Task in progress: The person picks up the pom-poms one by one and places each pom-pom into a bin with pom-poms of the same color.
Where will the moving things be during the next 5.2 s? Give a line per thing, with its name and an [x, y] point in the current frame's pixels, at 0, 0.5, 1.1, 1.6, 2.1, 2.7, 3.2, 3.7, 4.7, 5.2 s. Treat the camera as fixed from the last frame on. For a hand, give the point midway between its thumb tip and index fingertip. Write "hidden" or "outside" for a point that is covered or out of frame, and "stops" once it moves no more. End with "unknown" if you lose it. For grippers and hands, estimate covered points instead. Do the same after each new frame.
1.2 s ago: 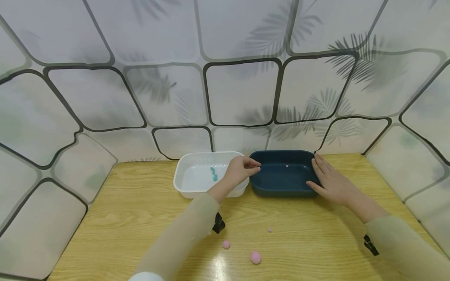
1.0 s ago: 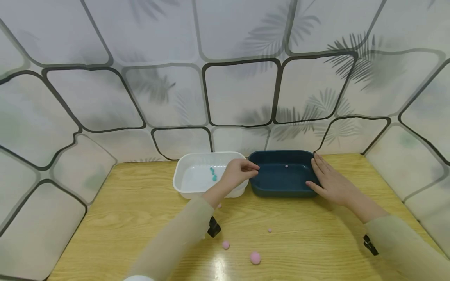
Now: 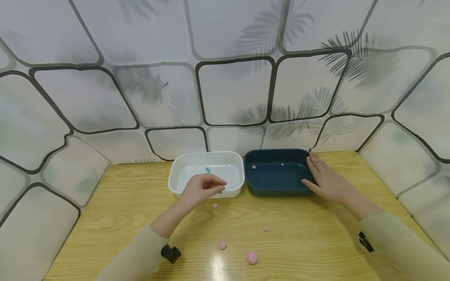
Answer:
small pink pom-pom: [215, 205] [215, 205] [215, 205] [215, 205] [216, 206] [221, 210] [221, 211] [224, 209] [243, 189] [251, 174]
left hand: [225, 186] [209, 197] [207, 204] [212, 206] [216, 205] [221, 211] [222, 212] [225, 209] [244, 190] [252, 174]

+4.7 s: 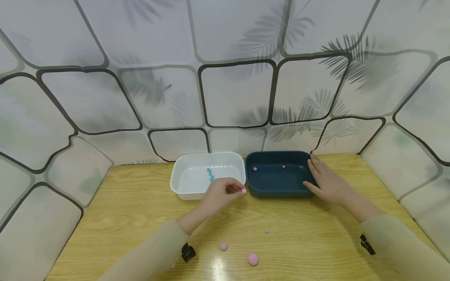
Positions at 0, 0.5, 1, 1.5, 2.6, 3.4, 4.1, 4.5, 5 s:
small pink pom-pom: [244, 190] [252, 175] [258, 167] [261, 162] hidden [259, 168] stops
left hand: [246, 191] [253, 175] [259, 167] [262, 163] [260, 166] [257, 181] [247, 201] [237, 212] [229, 220]

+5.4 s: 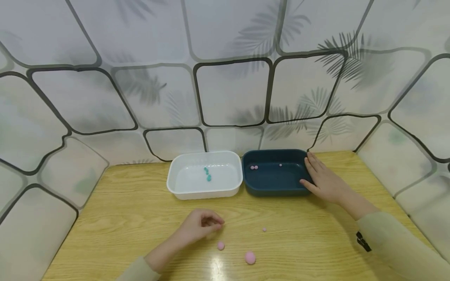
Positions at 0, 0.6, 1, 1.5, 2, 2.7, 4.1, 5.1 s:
medium pink pom-pom: [221, 246] [221, 246] [221, 246] [221, 246] [222, 244] [228, 232] [252, 179] [260, 160]
left hand: [223, 225] [222, 238] [223, 242] [224, 244] [225, 244] [231, 232] [254, 180] [261, 160]

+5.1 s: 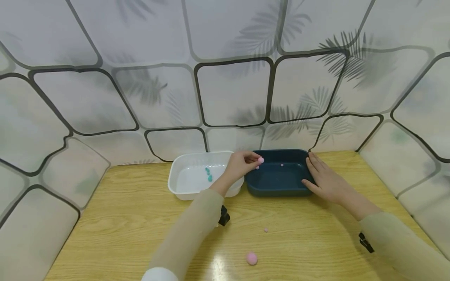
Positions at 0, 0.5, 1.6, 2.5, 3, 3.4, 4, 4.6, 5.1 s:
medium pink pom-pom: [261, 160] [262, 160] [271, 163] stops
left hand: [262, 160] [263, 160] [258, 170] [260, 197] [264, 210] [267, 218] [268, 225] [268, 227] [269, 229]

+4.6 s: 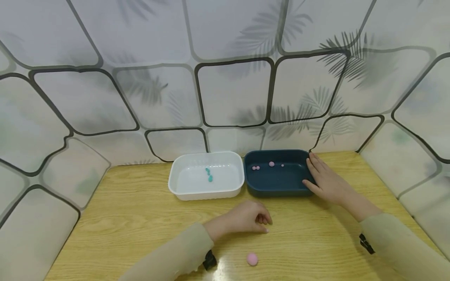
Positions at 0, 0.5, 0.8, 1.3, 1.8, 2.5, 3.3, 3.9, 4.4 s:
tiny pink pom-pom: [267, 231] [268, 230] [268, 230] [269, 225] [270, 222] [274, 206] [269, 175] [267, 167] [265, 161]
left hand: [269, 227] [269, 230] [269, 230] [271, 225] [271, 222] [275, 207] [270, 175] [267, 167] [266, 161]

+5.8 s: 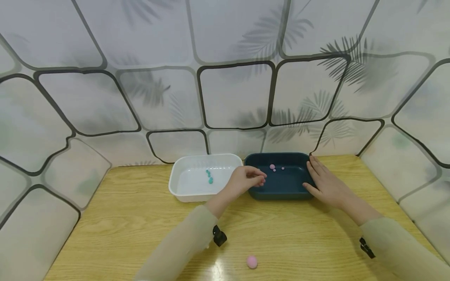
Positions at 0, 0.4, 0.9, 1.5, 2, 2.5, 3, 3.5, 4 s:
left hand: [265, 177] [264, 188] [261, 204] [255, 222] [254, 235] [253, 245] [255, 257] stops

